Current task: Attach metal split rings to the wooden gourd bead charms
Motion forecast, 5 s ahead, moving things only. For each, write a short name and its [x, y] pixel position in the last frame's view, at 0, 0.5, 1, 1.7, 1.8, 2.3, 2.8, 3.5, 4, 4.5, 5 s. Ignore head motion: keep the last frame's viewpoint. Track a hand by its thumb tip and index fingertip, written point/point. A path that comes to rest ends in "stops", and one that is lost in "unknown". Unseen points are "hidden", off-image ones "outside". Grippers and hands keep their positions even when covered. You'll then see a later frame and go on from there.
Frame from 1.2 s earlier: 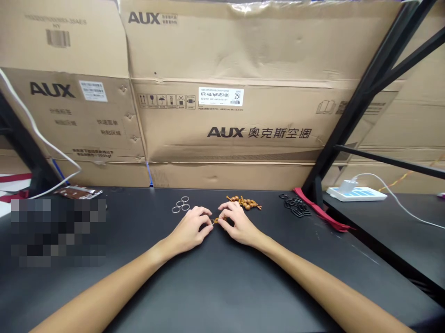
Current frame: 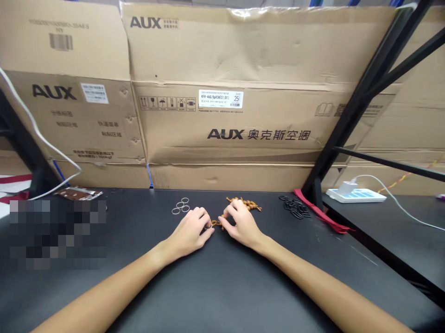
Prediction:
wooden gourd bead charm: [221, 223] [213, 193] stops
wooden gourd bead charm: [236, 200] [236, 200] [236, 200] [236, 200] [236, 200] [232, 205] [222, 216] [218, 222] stops
metal split ring: [211, 225] [206, 190] stops
metal split ring: [185, 209] [185, 209] [185, 209] [185, 209] [185, 207] [195, 209] [206, 215] [209, 222] [210, 223] stops
left hand: [213, 228]/[209, 231] [212, 230]/[212, 218] [212, 230]/[212, 218] [214, 231]/[210, 214] [214, 230]/[206, 210] [213, 229]/[209, 216] [207, 224]/[208, 221] [208, 220]/[208, 228] [210, 220]/[210, 228] [210, 220]/[210, 228] [209, 224]/[210, 230]
right hand: [221, 218]/[224, 221] [219, 226]/[216, 215] [218, 228]/[215, 214] [218, 227]/[216, 213] [219, 223]/[220, 209] [232, 209]/[227, 203] [225, 220]/[220, 219] [218, 224]/[217, 222] [217, 226]/[217, 226] [218, 226]/[217, 226] [220, 225]/[220, 222]

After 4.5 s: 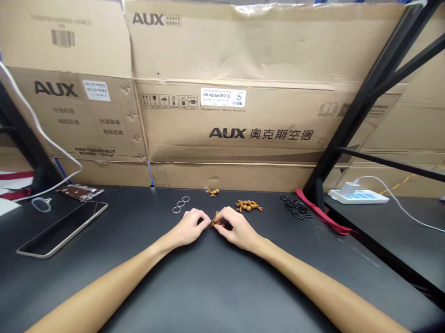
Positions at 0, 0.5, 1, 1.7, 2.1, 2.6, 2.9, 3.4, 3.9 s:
wooden gourd bead charm: [220, 221] [221, 220] [220, 222] [221, 220] [220, 220] [220, 220] [222, 219] [216, 216] [219, 193]
metal split ring: [211, 222] [212, 224] [212, 224] [213, 222] [213, 222] [213, 223] [213, 223] [213, 225] [210, 193]
left hand: [211, 219]/[211, 227] [210, 223]/[210, 229] [213, 228]/[209, 230] [211, 226]/[211, 230] [211, 224]/[211, 229] [212, 226]/[212, 230] [213, 226]/[212, 230] [215, 230]/[212, 229] [212, 227]/[210, 216]
right hand: [218, 225]/[218, 225] [220, 224]/[220, 222] [219, 225]/[218, 225] [221, 222]/[221, 221] [221, 223]/[220, 222] [221, 224]/[219, 222] [222, 220]/[222, 219] [218, 227]/[219, 229] [216, 227]/[214, 214]

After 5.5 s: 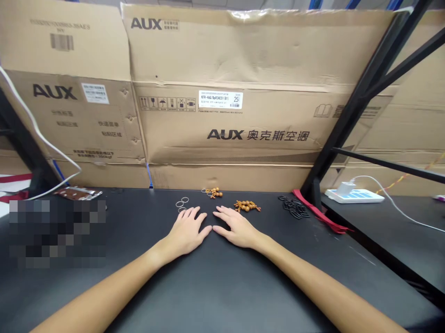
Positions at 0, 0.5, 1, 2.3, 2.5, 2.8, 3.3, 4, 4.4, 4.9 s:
wooden gourd bead charm: [244, 207] [237, 206] [237, 207] [222, 219] [222, 219] [222, 219] [222, 220] [222, 220] [220, 221] [218, 222]
metal split ring: [181, 210] hidden hidden [207, 221] [207, 221] [209, 222] [209, 222] [205, 223] stops
left hand: [209, 227]/[206, 215] [209, 226]/[202, 214] [210, 228]/[208, 219] [208, 225]/[210, 227] [207, 223]/[206, 224] [204, 223]/[207, 226] [205, 223]/[210, 225] [202, 222]/[204, 227] stops
right hand: [215, 229]/[213, 214] [240, 212]/[240, 207] [241, 211]/[241, 210] [224, 221]/[220, 221] [223, 221]/[220, 221] [223, 222]/[219, 221] [223, 222]/[219, 221] [223, 222]/[219, 221] [221, 224]/[216, 223] [219, 225]/[215, 224]

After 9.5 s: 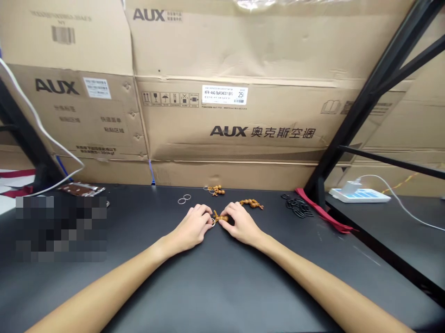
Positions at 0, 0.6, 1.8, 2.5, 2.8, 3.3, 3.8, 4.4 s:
wooden gourd bead charm: [222, 218] [222, 219] [218, 222] [220, 221] [223, 219] [218, 216] [223, 194] [223, 194]
metal split ring: [212, 222] [213, 222] [210, 221] [211, 221] [211, 220] [214, 223] [216, 195] [216, 195]
left hand: [211, 223]/[210, 229] [213, 225]/[210, 228] [212, 224]/[210, 227] [211, 223]/[209, 227] [209, 219]/[208, 225] [215, 228]/[209, 230] [210, 223]/[209, 213] [210, 223]/[209, 213]
right hand: [221, 220]/[222, 220] [220, 222]/[222, 222] [217, 226]/[216, 225] [218, 223]/[219, 223] [221, 219]/[224, 221] [220, 220]/[224, 225] [218, 225]/[216, 210] [218, 225]/[216, 211]

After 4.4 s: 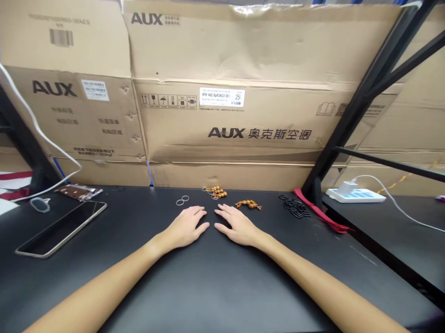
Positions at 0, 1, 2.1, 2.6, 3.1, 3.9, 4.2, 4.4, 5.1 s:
wooden gourd bead charm: [245, 203] [231, 207] [221, 221] [222, 222] [220, 224] stops
metal split ring: [179, 203] hidden [206, 221] [206, 223] [206, 221] [211, 224] stops
left hand: [208, 224]/[207, 214] [203, 220]/[205, 214] [205, 221]/[204, 227] [206, 223]/[207, 226] [204, 221]/[204, 226] [210, 221]/[209, 228] stops
right hand: [216, 226]/[214, 212] [238, 211]/[231, 208] [220, 221]/[219, 224] [224, 224]/[220, 224] [220, 224]/[217, 226] [218, 225]/[219, 227] stops

